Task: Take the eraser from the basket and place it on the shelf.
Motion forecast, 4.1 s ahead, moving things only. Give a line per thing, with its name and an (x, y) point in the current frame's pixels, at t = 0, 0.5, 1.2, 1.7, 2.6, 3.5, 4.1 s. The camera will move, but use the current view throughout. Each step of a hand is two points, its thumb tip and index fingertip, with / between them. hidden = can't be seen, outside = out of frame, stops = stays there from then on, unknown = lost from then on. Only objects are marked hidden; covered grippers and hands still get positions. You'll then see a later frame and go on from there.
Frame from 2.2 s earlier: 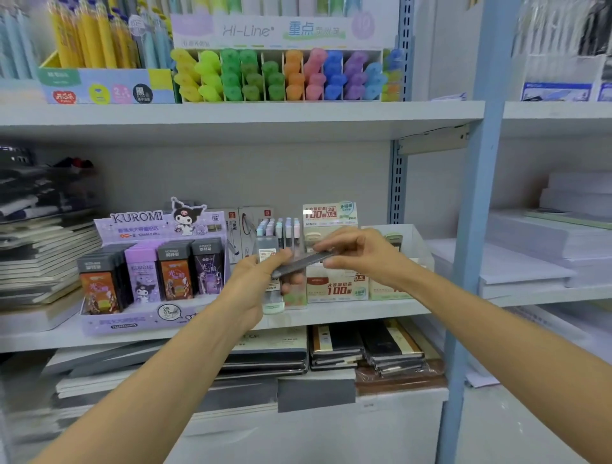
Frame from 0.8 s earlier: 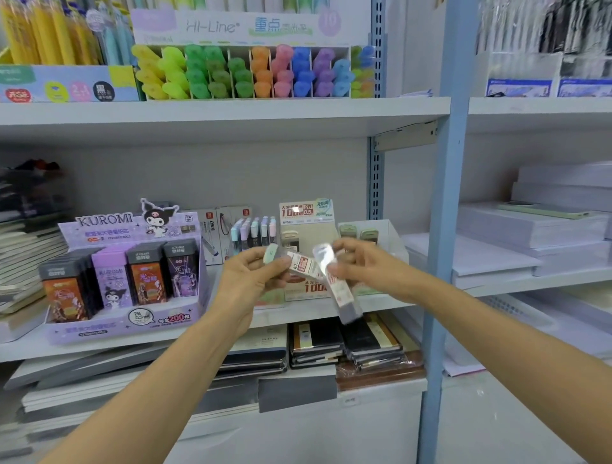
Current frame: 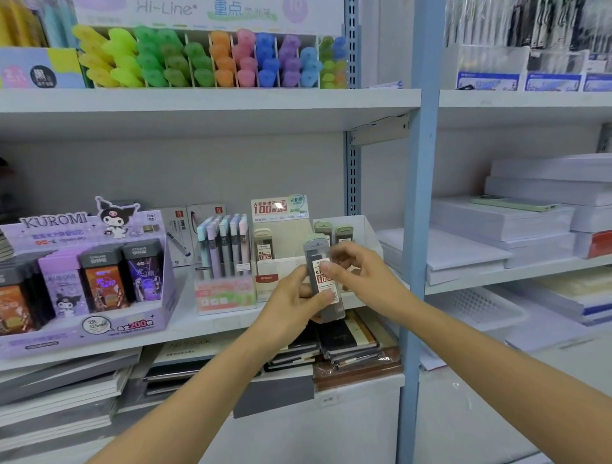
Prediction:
grey-capped lead refill case: (325, 283) (341, 263) (343, 221) (339, 236) hidden hidden hidden
left hand: (333, 289)/(330, 260) (345, 279)/(341, 265) (325, 287)/(334, 248) (327, 288)/(334, 246) outside outside outside
right hand: (322, 261)/(318, 254) (341, 245)/(336, 230) (349, 210)/(347, 204) (344, 228)/(340, 216) outside outside outside

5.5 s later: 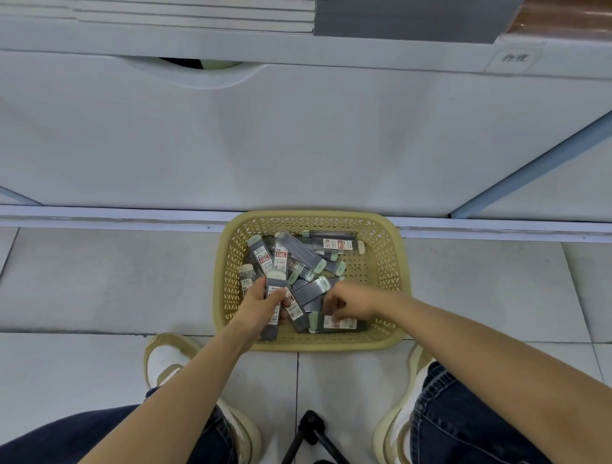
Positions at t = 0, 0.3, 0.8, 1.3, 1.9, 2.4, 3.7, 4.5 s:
white-capped lead refill case: (274, 304) (274, 305) (274, 302) (291, 241) hidden hidden hidden hidden
pair of green-capped lead refill cases: (335, 323) (332, 324) (329, 302) (333, 213) hidden hidden hidden hidden
left hand: (284, 289)/(286, 285) (286, 289)/(287, 283) (287, 289)/(286, 283) (333, 234)/(324, 228) unknown
right hand: (331, 315)/(323, 310) (332, 319)/(316, 307) (322, 300)/(320, 292) (335, 191)/(334, 167) unknown

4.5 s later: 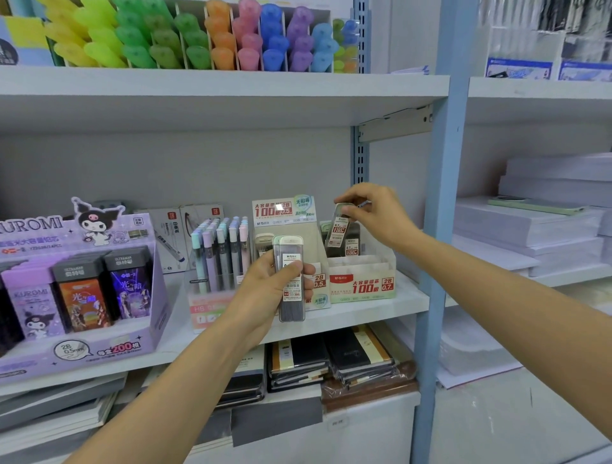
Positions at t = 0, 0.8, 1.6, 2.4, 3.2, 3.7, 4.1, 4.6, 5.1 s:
white-capped lead refill case: (291, 279) (300, 284) (289, 266) (273, 268) (304, 260) (303, 264) (304, 264) (305, 220) (289, 242)
green-capped lead refill case: hidden (285, 267) (268, 266) (356, 202) (381, 223) (372, 239) hidden hidden hidden
pair of green-capped lead refill cases: (338, 231) hidden hidden (333, 245) stops
left hand: (301, 261)/(302, 250) (315, 277)/(306, 255) (271, 267)/(287, 252) (283, 275)/(283, 260) (312, 264)/(313, 249) (310, 270)/(310, 255) (314, 271)/(311, 256) (258, 309)/(263, 269) (264, 318)/(264, 272)
right hand: (343, 207)/(336, 201) (296, 253)/(288, 242) (288, 231)/(276, 226) (372, 167)/(370, 170) (385, 199)/(382, 202) (371, 217)/(361, 220) (335, 213)/(326, 199) (315, 200)/(311, 190) (289, 226)/(283, 215)

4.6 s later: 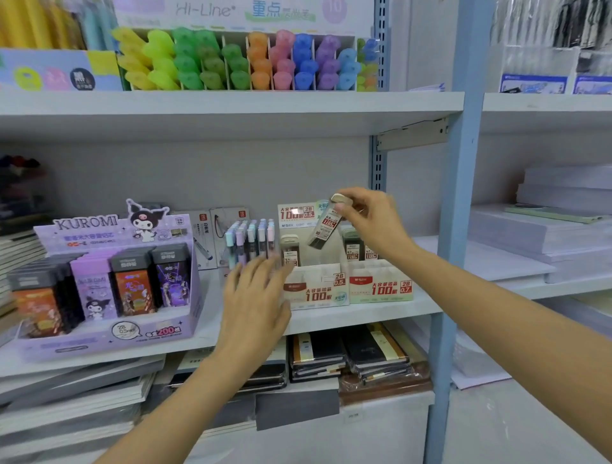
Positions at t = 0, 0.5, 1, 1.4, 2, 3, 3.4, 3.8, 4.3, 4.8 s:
white-capped lead refill case: (327, 223) (308, 243) (309, 253) hidden hidden hidden hidden hidden hidden hidden
left hand: (284, 303)/(289, 267) (289, 311)/(289, 269) (287, 312)/(291, 268) (266, 353)/(268, 315) outside outside outside outside outside outside
right hand: (337, 205)/(333, 196) (312, 229)/(306, 218) (310, 243)/(304, 236) (290, 273)/(286, 274) outside outside outside outside outside outside

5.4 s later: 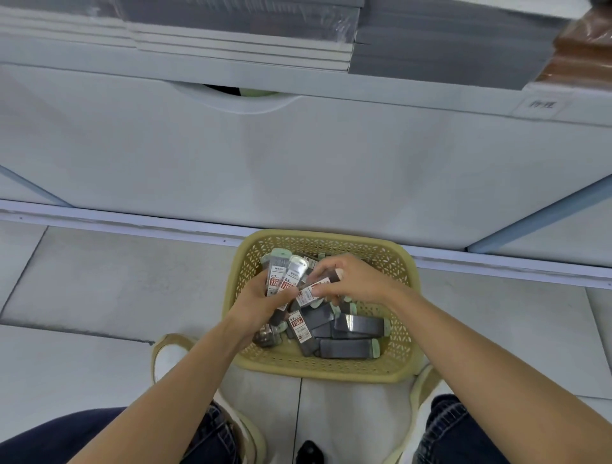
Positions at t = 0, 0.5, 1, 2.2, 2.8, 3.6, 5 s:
green-capped lead refill case: (276, 275) (262, 280) (254, 274) (451, 43) (457, 78) outside hidden
white-capped lead refill case: (290, 282) (274, 287) (270, 280) (478, 135) (436, 178) hidden hidden
white-capped lead refill case: (317, 290) (286, 270) (272, 251) hidden hidden hidden hidden
green-capped lead refill case: hidden (321, 267) (325, 258) hidden outside hidden hidden
left hand: (298, 286)/(296, 278) (284, 292)/(284, 287) (280, 286)/(276, 280) (457, 188)/(427, 157) (425, 219)/(394, 206) unknown
right hand: (310, 291)/(307, 282) (334, 259)/(329, 250) (333, 257)/(332, 255) unknown

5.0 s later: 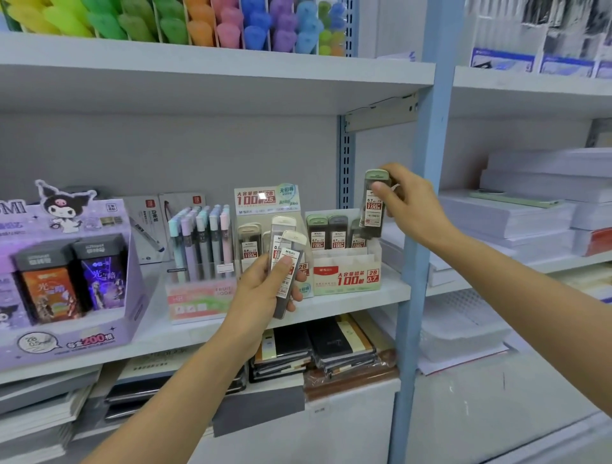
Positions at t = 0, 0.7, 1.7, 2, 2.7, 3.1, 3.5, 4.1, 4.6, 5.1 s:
green-capped lead refill case: (374, 204) (356, 230) hidden hidden (359, 232) (359, 232) (359, 232) (359, 232) hidden hidden
white-capped lead refill case: (286, 271) (290, 274) (299, 225) (283, 211) (273, 229) (270, 236) (270, 240) (266, 255) hidden hidden
white-capped lead refill case: (281, 239) (286, 239) (302, 213) (286, 199) (269, 217) (266, 220) hidden hidden hidden hidden
left hand: (287, 257)/(298, 257) (291, 258)/(302, 255) (256, 291)/(252, 252) (253, 304)/(252, 251) (249, 310)/(251, 265) (249, 310)/(252, 262) (251, 308)/(255, 257) outside outside outside
right hand: (374, 181)/(373, 180) (355, 216)/(355, 205) (306, 200)/(306, 191) (288, 185)/(289, 180) (270, 213)/(269, 206) (267, 220)/(266, 200) (266, 226)/(264, 217) (204, 438)/(200, 444) outside outside

